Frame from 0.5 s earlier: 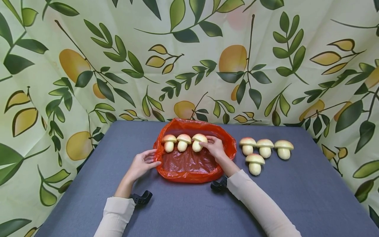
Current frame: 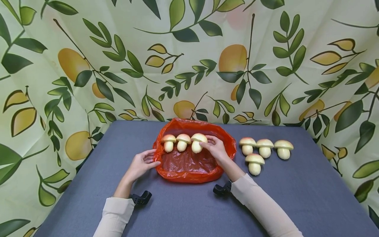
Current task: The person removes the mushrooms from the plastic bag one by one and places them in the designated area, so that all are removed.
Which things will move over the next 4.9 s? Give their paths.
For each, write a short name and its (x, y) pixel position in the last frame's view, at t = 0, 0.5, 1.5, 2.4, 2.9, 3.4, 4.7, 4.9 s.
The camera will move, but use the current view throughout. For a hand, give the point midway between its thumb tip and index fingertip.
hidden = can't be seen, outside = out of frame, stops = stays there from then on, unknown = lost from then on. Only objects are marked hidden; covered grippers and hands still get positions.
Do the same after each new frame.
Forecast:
toy mushroom with pale cap: (198, 142) (200, 143) (211, 149) (226, 151) (237, 151) (248, 154) (274, 158) (275, 159)
right hand: (204, 140) (207, 141) (217, 147) (232, 148) (242, 149) (255, 152) (284, 157) (284, 157)

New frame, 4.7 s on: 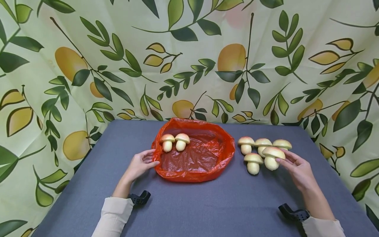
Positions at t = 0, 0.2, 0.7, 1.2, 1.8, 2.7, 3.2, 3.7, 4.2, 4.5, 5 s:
toy mushroom with pale cap: (272, 157) (273, 158) (274, 161) (272, 164) (270, 164) stops
right hand: (282, 156) (283, 156) (282, 159) (280, 162) (277, 162) (275, 161) (275, 161) (277, 160) (276, 158) (268, 156) (253, 156)

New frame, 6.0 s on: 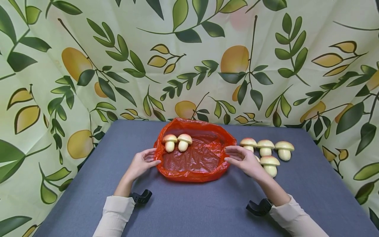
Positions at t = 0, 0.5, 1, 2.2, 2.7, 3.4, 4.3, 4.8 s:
right hand: (228, 155) (218, 156) (206, 157) (193, 147) (192, 143) stops

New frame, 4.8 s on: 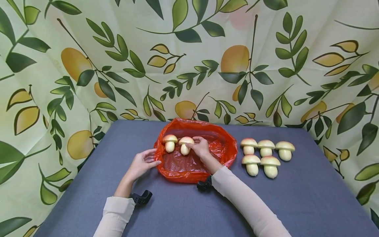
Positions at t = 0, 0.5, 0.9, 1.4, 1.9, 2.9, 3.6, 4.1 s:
toy mushroom with reddish cap: (186, 145) (188, 145) (189, 147) (193, 151) (197, 155) (216, 161) (232, 162) (244, 161)
right hand: (191, 142) (192, 142) (194, 143) (198, 148) (202, 152) (221, 157) (238, 158) (250, 158)

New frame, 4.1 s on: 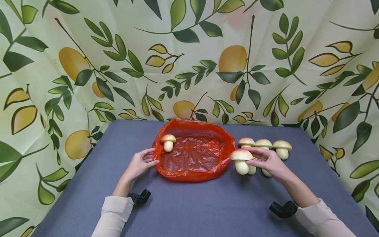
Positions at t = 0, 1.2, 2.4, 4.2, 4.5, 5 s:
toy mushroom with reddish cap: (242, 160) (270, 153) (288, 158) hidden (287, 166) (288, 166)
right hand: (248, 157) (278, 152) (298, 158) unknown

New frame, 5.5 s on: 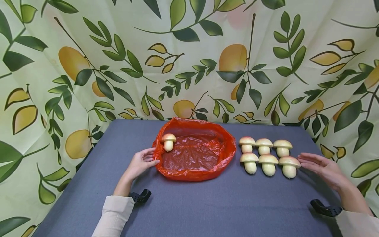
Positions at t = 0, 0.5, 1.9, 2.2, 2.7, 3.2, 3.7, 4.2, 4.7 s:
right hand: (306, 161) (301, 156) (254, 160) (246, 161) (236, 162) (220, 162) (205, 161) (193, 160) (185, 161)

